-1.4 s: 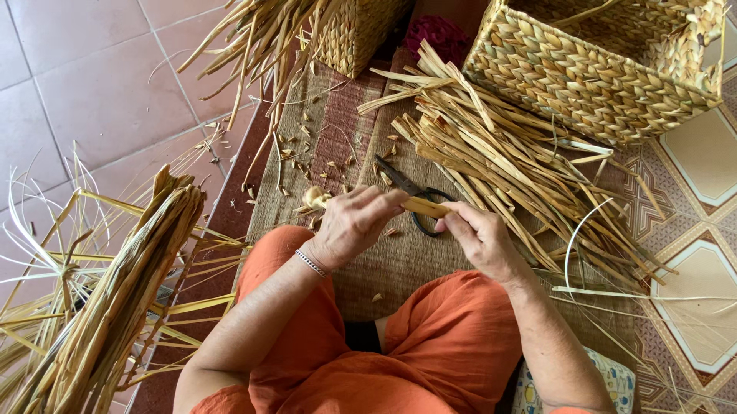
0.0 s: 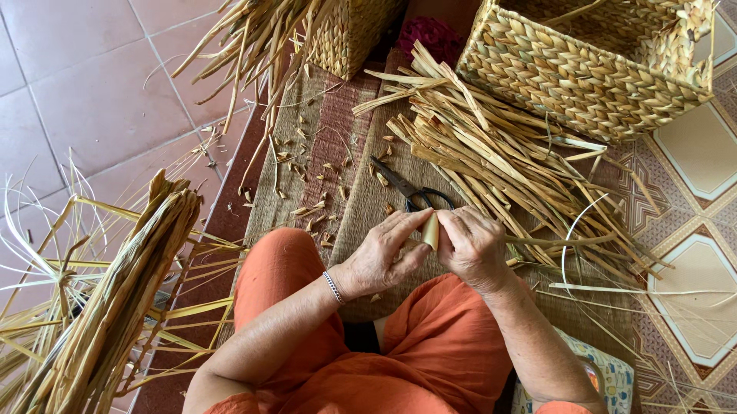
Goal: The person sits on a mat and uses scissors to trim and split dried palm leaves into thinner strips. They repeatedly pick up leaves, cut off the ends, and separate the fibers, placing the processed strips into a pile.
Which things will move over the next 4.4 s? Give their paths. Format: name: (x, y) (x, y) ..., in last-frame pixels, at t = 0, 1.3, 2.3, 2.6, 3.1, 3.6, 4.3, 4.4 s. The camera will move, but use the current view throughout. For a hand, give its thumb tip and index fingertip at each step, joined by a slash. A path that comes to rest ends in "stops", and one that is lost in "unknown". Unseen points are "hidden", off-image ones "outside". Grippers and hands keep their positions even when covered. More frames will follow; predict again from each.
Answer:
dried tan leaf stalk: (432, 230) (408, 252) (377, 250) (377, 270) (393, 271) (377, 271) (384, 297) (382, 300)
left hand: (426, 251)/(431, 205) (352, 157)/(376, 162) (280, 124)/(286, 127) (286, 131)/(290, 133) (269, 119)/(285, 129) (335, 131)/(336, 134) (369, 182)/(382, 151) (375, 190)/(387, 159)
right hand: (439, 216)/(440, 213) (437, 253)/(428, 245) (410, 287)/(419, 308) (404, 300)/(418, 329) (429, 254)/(416, 269) (435, 158)/(440, 150) (414, 192)/(403, 166) (423, 200)/(414, 188)

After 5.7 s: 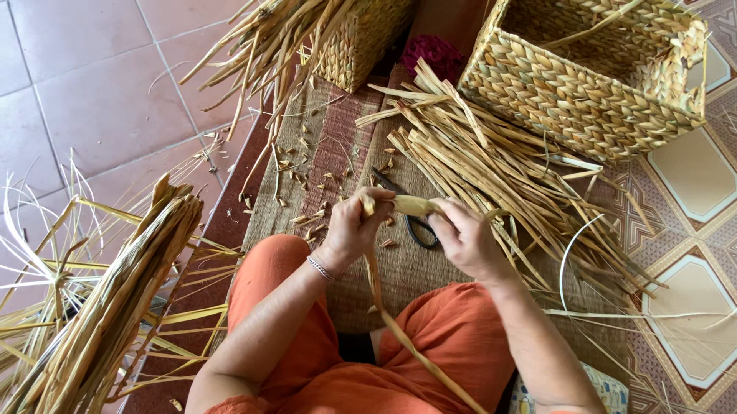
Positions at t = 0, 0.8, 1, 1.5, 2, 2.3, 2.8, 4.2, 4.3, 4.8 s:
dried tan leaf stalk: (386, 317) (375, 330) (386, 334) (396, 327) (383, 332) (384, 307) (375, 311) (398, 315) (394, 314) (389, 318)
dried tan leaf stalk: (466, 214) (473, 221) (473, 224) (475, 230) (459, 215) (458, 197) (446, 207) (435, 213) (437, 220) (435, 222)
left hand: (390, 204)/(391, 192) (410, 236)/(407, 234) (416, 229)/(413, 228) (419, 243)/(423, 212) (354, 185)/(368, 189) (330, 169)/(330, 147) (364, 205)/(384, 181) (396, 218)/(391, 198) (392, 219)/(393, 201) (387, 239)/(400, 216)
right hand: (436, 215)/(430, 206) (441, 215)/(435, 211) (440, 221)/(437, 212) (437, 227)/(431, 217) (435, 225)/(436, 203) (458, 205)/(459, 196) (452, 210)/(451, 210) (452, 216)/(442, 223) (450, 223)/(440, 240) (442, 230)/(440, 234)

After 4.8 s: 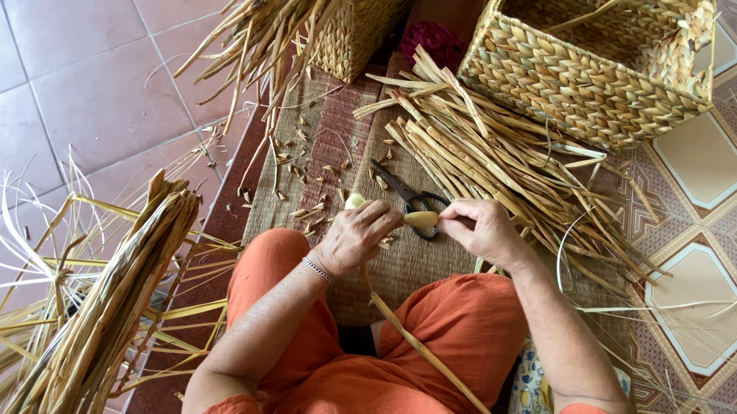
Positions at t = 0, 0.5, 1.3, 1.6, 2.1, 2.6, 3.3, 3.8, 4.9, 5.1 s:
dried tan leaf stalk: (389, 315) (382, 322) (391, 315) (372, 317) (381, 310) (382, 312) (377, 334) (392, 312) (379, 345) (383, 350)
dried tan leaf stalk: (435, 219) (433, 216) (435, 214) (443, 210) (448, 188) (436, 207) (425, 205) (422, 226) stops
left hand: (387, 236)/(399, 212) (410, 227)/(418, 203) (401, 213)/(404, 209) (360, 188)/(371, 181) (340, 167)/(342, 153) (372, 209)/(397, 179) (390, 206)/(395, 188) (391, 221)/(399, 205) (421, 242)/(423, 210) (419, 235)/(422, 213)
right hand: (442, 227)/(441, 230) (439, 215)/(434, 210) (417, 220)/(416, 208) (452, 221)/(448, 207) (457, 192)/(455, 193) (439, 219)/(435, 216) (437, 212)/(435, 203) (434, 233)/(421, 243) (428, 217)/(430, 212) (427, 219)/(425, 215)

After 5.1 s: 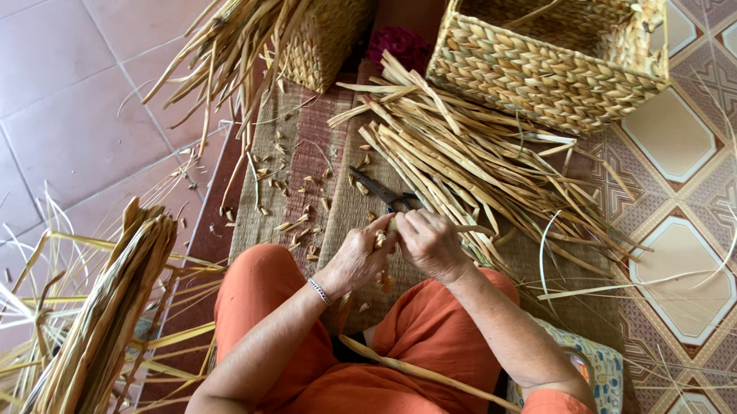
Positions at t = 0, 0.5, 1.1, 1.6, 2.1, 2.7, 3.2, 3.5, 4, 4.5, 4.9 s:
dried tan leaf stalk: (368, 353) (370, 343) (372, 333) (380, 303) (382, 301) (378, 287) (364, 304) (352, 306) (361, 300) (357, 310) (354, 311)
dried tan leaf stalk: (397, 227) (393, 207) (412, 225) (406, 238) (421, 236) (444, 224) (426, 257) (386, 233) (383, 270) (350, 300) (360, 295)
left hand: (394, 235)/(396, 212) (381, 214)/(378, 198) (350, 186)/(379, 192) (287, 153)/(319, 141) (246, 146)/(263, 147) (204, 149)/(222, 149) (306, 165)/(316, 157) (327, 183)/(331, 185) (333, 180)/(337, 186) (360, 199)/(361, 200) (355, 186)/(366, 195)
right hand: (401, 218)/(400, 215) (406, 204)/(402, 209) (431, 229)/(420, 227) (432, 239)/(428, 231) (448, 241)/(452, 240) (528, 267)/(528, 245) (414, 270)/(416, 243) (349, 214)/(355, 206) (356, 208)/(352, 215) (352, 186)/(357, 192) (356, 164)/(352, 169)

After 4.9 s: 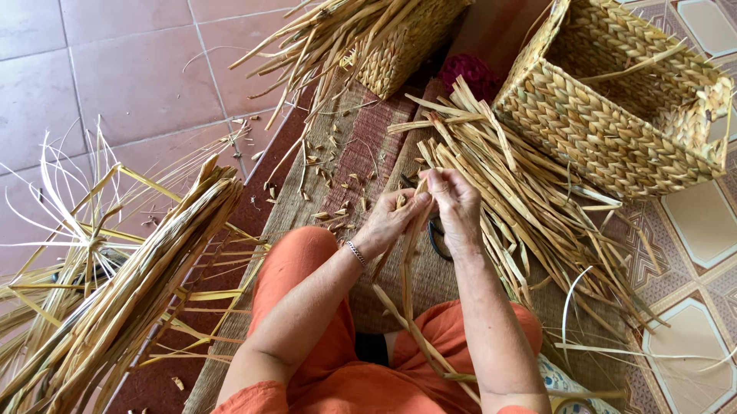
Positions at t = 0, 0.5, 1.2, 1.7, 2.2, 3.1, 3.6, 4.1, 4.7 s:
black scissors: (434, 230) (434, 230) (430, 219) (438, 217) (427, 216) (439, 223) (430, 225) (433, 225) (454, 195)
dried tan leaf stalk: (397, 315) (394, 320) (388, 310) (386, 300) (387, 299) (381, 301) (385, 303) (384, 304) (390, 307)
dried tan leaf stalk: (408, 301) (407, 305) (392, 298) (393, 291) (391, 293) (396, 295) (390, 295) (388, 294) (420, 302)
left hand: (426, 196)/(432, 207) (434, 219)/(436, 218) (400, 188)/(400, 176) (401, 186)/(400, 182) (401, 184)/(403, 184) (399, 183)/(401, 178) (402, 184)/(406, 189) (405, 188)/(407, 193) (433, 233)/(424, 170)
right hand: (434, 176)/(427, 180) (449, 174)/(435, 184) (438, 247)/(440, 230) (432, 235)/(431, 213) (420, 243)/(432, 206) (435, 243)/(431, 210) (420, 245)/(427, 216) (422, 241)/(423, 224) (427, 213)/(445, 192)

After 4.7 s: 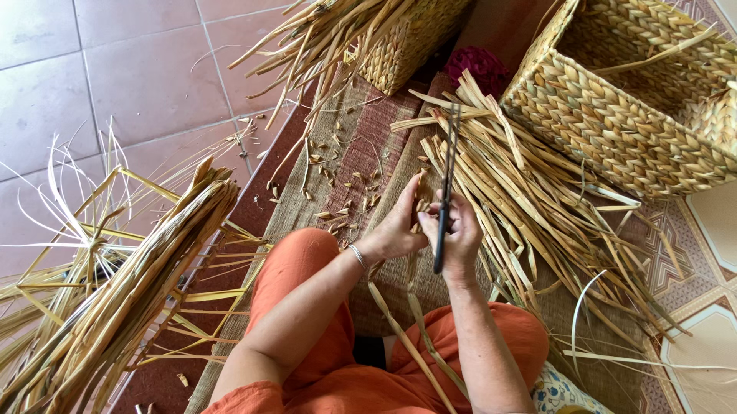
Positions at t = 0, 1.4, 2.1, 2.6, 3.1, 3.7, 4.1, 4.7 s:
black scissors: (446, 198) (428, 224) (419, 230) (432, 226) (442, 228) (449, 230) stops
dried tan leaf stalk: (386, 312) (379, 313) (376, 318) (373, 319) (387, 295) (415, 284) (413, 298) (391, 273)
dried tan leaf stalk: (416, 307) (413, 302) (415, 305) (416, 303) (414, 290) (418, 287) (416, 301) (394, 275)
left hand: (430, 236)/(419, 171) (397, 175)/(398, 174) (399, 182)/(401, 186) (398, 180)/(402, 185) (365, 149)/(372, 148) (332, 139)/(339, 123) (369, 156)/(379, 160) (284, 124)/(304, 138)
right hand: (423, 215)/(441, 194) (420, 246)/(427, 217) (414, 246)/(419, 224) (420, 237)/(426, 224) (435, 243)/(450, 228) (393, 233)/(383, 233) (382, 231)/(379, 226) (378, 270)/(372, 275)

